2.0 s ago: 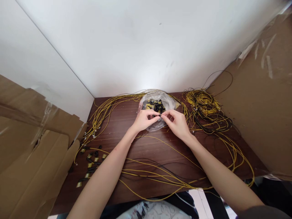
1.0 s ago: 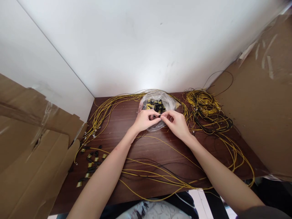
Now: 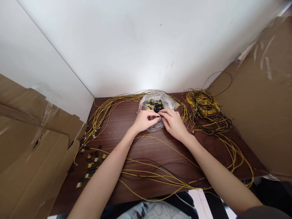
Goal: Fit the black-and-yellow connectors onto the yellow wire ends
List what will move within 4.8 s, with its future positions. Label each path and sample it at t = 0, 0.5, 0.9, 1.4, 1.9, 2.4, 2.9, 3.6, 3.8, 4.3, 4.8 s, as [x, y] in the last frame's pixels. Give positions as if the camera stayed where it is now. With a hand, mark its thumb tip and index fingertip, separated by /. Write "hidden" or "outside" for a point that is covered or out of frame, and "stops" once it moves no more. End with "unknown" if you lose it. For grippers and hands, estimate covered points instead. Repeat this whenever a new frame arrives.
left hand: [160, 119]/[161, 119] [159, 118]/[160, 119] [160, 119]/[160, 117] [160, 117]/[160, 114] stops
right hand: [163, 118]/[157, 114] [162, 119]/[156, 116] [161, 119]/[158, 117] [161, 119]/[160, 119] [165, 115]/[161, 115] [166, 117]/[159, 115] [165, 116]/[160, 115] [164, 117]/[159, 117] [164, 117]/[159, 117] [165, 116]/[160, 117] [164, 116]/[161, 114]

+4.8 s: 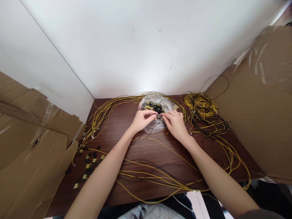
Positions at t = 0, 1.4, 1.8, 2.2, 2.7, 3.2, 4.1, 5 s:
thin black wire: [141, 141] [142, 145] [143, 146] [143, 145] [144, 145] [144, 152] [148, 155] [149, 156]
left hand: [157, 116]/[158, 115] [158, 118]/[158, 116] [159, 119]/[158, 117] [159, 120]/[158, 119] [158, 122]/[157, 121] [158, 120]/[156, 119] [158, 119]/[158, 119] [158, 116]/[158, 120]
right hand: [163, 117]/[159, 116] [161, 117]/[159, 116] [160, 118]/[159, 116] [160, 119]/[157, 119] [159, 120]/[157, 120] [158, 120]/[154, 115] [157, 120]/[155, 116] [160, 119]/[157, 115]

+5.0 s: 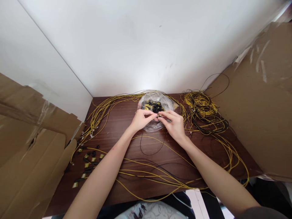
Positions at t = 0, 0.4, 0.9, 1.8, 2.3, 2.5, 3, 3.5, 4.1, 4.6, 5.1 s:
right hand: [160, 117]/[157, 113] [161, 117]/[158, 113] [160, 118]/[157, 113] [158, 118]/[158, 114] [160, 116]/[159, 116] [161, 116]/[159, 116] [161, 117]/[159, 117] [160, 117]/[158, 118] [158, 119]/[157, 122] [159, 118]/[159, 119] [159, 118]/[158, 119]

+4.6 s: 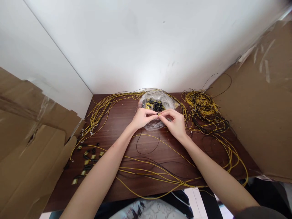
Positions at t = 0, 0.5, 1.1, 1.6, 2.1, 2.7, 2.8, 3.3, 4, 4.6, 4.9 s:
left hand: [159, 117]/[159, 115] [158, 117]/[159, 119] [157, 116]/[157, 119] [157, 116]/[158, 118] [158, 115]/[159, 116] [158, 116]/[159, 117] [158, 116]/[158, 117] [156, 119]/[157, 121] [156, 120]/[156, 121] [156, 114]/[157, 115] [154, 112]/[155, 110]
right hand: [160, 116]/[160, 118] [159, 116]/[159, 117] [159, 117]/[156, 115] [159, 116]/[158, 115] [160, 115]/[159, 111] [163, 113]/[161, 111] [163, 113]/[161, 112] [153, 107]/[149, 108] [149, 109]/[147, 108] [157, 104]/[155, 103] [156, 106]/[157, 104]

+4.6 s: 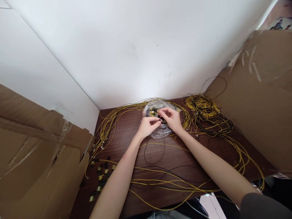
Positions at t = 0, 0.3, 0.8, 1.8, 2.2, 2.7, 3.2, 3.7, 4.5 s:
small black-and-yellow connector: [159, 113] [160, 115] [160, 116] stops
left hand: [162, 122]/[163, 123] [160, 120]/[160, 118] [159, 119]/[159, 117] [158, 120]/[160, 119] stops
right hand: [161, 112]/[159, 112] [161, 115]/[162, 113] [162, 116]/[160, 115] [161, 118]/[159, 117] [161, 118]/[159, 118] [160, 119]/[159, 120] [160, 119]/[159, 120] [161, 119]/[159, 119] [160, 118]/[160, 117]

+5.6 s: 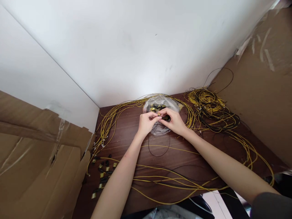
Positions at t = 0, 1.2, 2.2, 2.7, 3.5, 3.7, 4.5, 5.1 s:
right hand: [159, 119]/[159, 115] [161, 117]/[160, 118] [162, 117]/[158, 116] [161, 116]/[159, 116] [162, 115]/[160, 116] stops

